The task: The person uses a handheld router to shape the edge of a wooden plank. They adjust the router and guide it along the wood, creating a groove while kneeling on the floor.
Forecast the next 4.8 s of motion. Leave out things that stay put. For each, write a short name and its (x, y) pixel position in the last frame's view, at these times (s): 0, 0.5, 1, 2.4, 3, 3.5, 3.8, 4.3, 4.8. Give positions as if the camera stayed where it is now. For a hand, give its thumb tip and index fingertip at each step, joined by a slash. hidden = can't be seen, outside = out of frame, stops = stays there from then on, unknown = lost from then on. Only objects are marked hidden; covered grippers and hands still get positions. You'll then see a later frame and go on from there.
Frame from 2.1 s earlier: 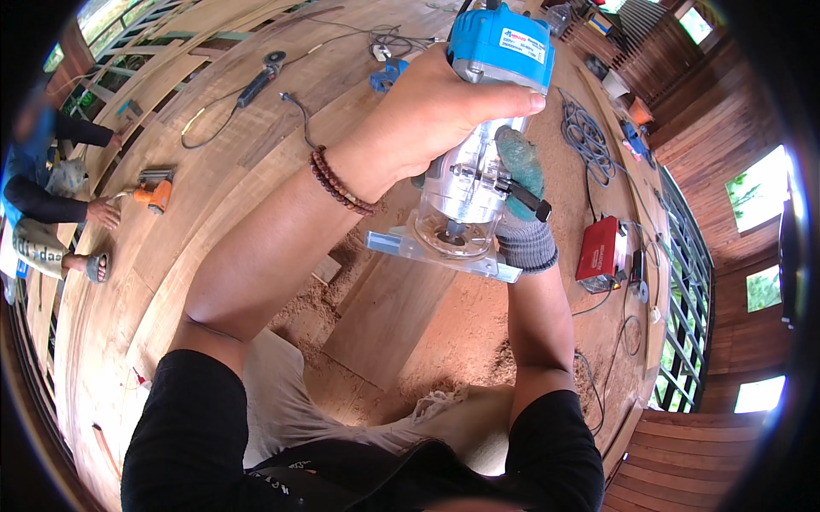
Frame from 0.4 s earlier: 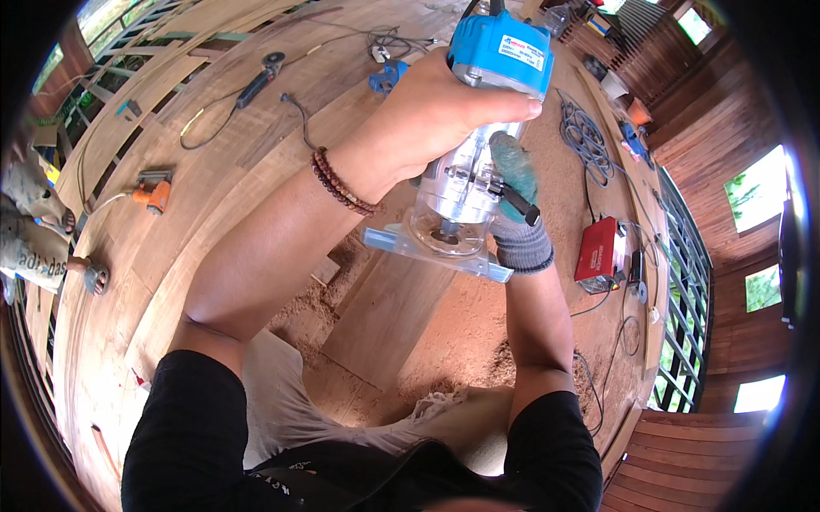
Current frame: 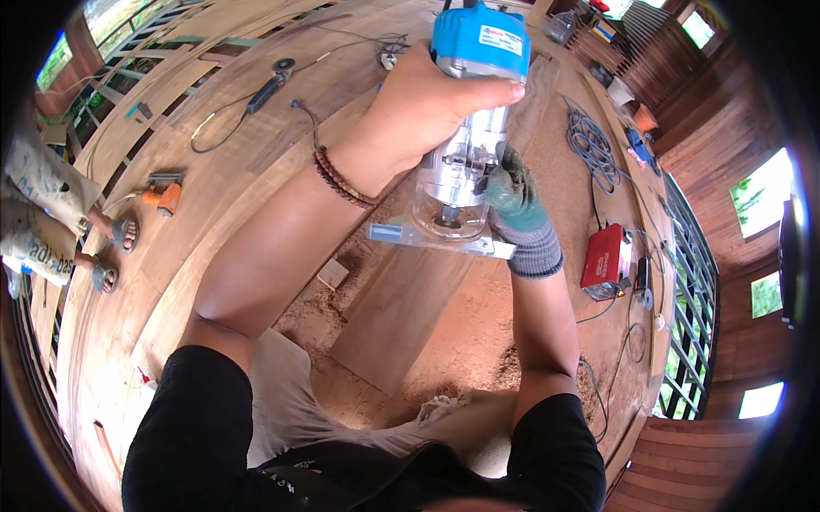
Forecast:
blue and silver handheld router: (466, 143) (461, 145) (467, 157) (622, 160) (601, 218) hidden hidden hidden hidden
long wide wooden plank: (410, 289) (410, 289) (410, 289) (410, 289) (433, 287) (405, 331) (354, 238) (335, 76) (332, 62)
left hand: (517, 93)/(508, 77) (513, 108)/(498, 90) (510, 95)/(506, 101) (372, 379)/(404, 361) (292, 329)/(284, 280) (278, 309)/(251, 227) (231, 265)/(217, 186) (135, 210)/(114, 167) (109, 196)/(87, 149)
right hand: (492, 174)/(453, 134) (451, 167)/(449, 137) (502, 148)/(445, 130) (634, 161)/(653, 124) (675, 143)/(649, 117) unknown

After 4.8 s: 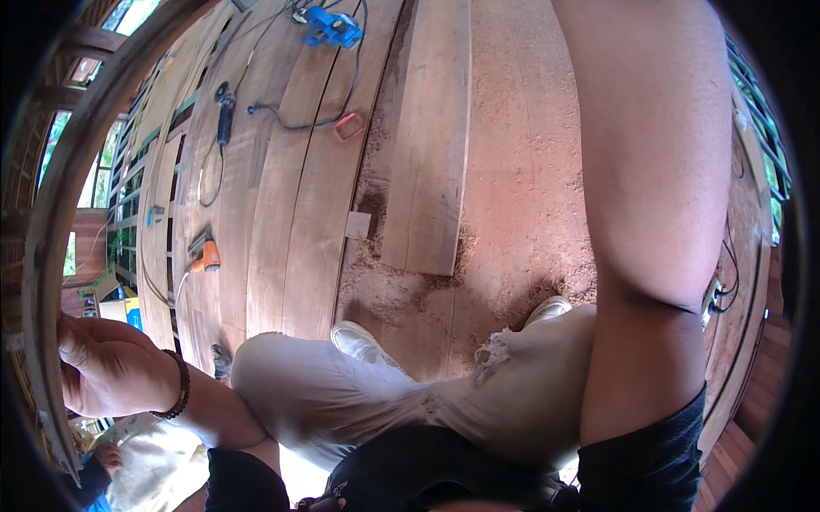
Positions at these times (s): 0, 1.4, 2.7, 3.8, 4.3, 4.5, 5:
long wide wooden plank: (70, 160) (89, 131) (134, 226) (198, 189) (198, 198) (202, 221) (280, 276)
left hand: (50, 331)/(34, 322) (54, 350)/(39, 329) (90, 323)/(65, 312) (119, 349)/(84, 329) (131, 346)/(92, 329) (133, 343)/(97, 334) (404, 342)/(448, 341)

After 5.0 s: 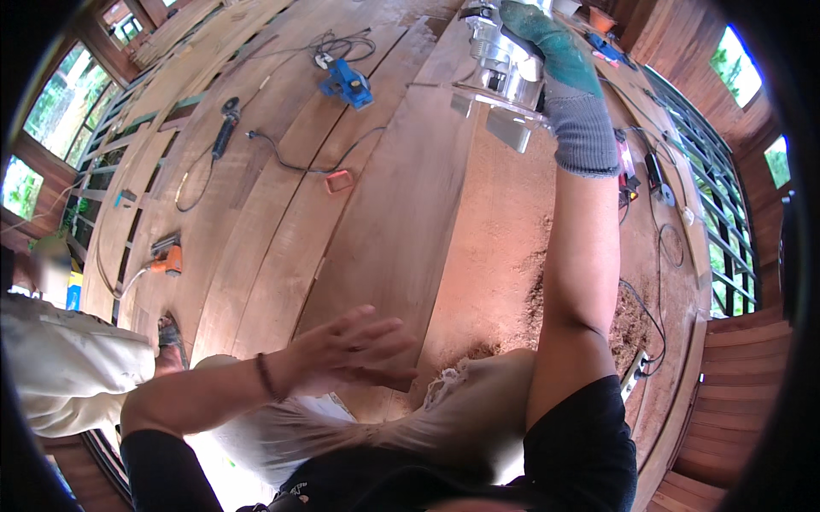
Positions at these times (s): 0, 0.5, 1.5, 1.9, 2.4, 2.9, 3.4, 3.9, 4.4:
blue and silver handheld router: (505, 61) (528, 49) (386, 60) (401, 48) (363, 100) (336, 102) (328, 101) (320, 97) (350, 93)
left hand: (372, 368)/(412, 370) (387, 359)/(419, 359) (366, 94)/(311, 113) (335, 77)/(309, 91) (348, 24)/(373, 33) (323, 23)/(346, 20) (321, 20)/(336, 17) (285, 15)/(325, 13) (323, 13)/(354, 1)
right hand: (527, 20)/(503, 13) (581, 34)/(504, 2) (407, 67)/(385, 60) (395, 68)/(371, 71) (403, 64)/(327, 93) (357, 77)/(320, 107) (348, 104)/(318, 100) (363, 96)/(319, 106) (381, 112)/(351, 101)

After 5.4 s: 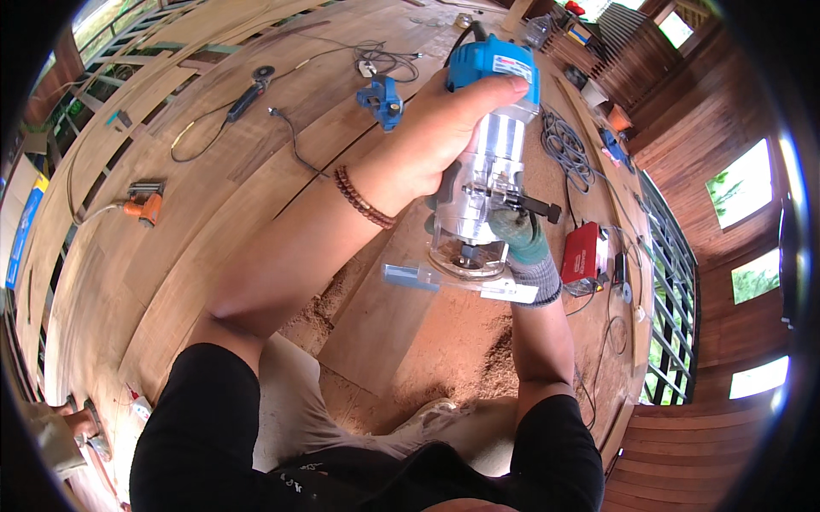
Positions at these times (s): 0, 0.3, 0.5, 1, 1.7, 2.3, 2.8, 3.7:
left hand: (518, 87)/(517, 98) (505, 78)/(508, 99) (501, 76)/(506, 98) (510, 81)/(509, 90) (512, 79)/(510, 95) (508, 84)/(508, 94) stops
right hand: (520, 176)/(483, 173) (491, 204)/(454, 166) (487, 211)/(451, 168) (459, 198)/(449, 154) (468, 213)/(453, 160) (465, 212)/(446, 159) (462, 216)/(452, 160) (462, 218)/(452, 164)

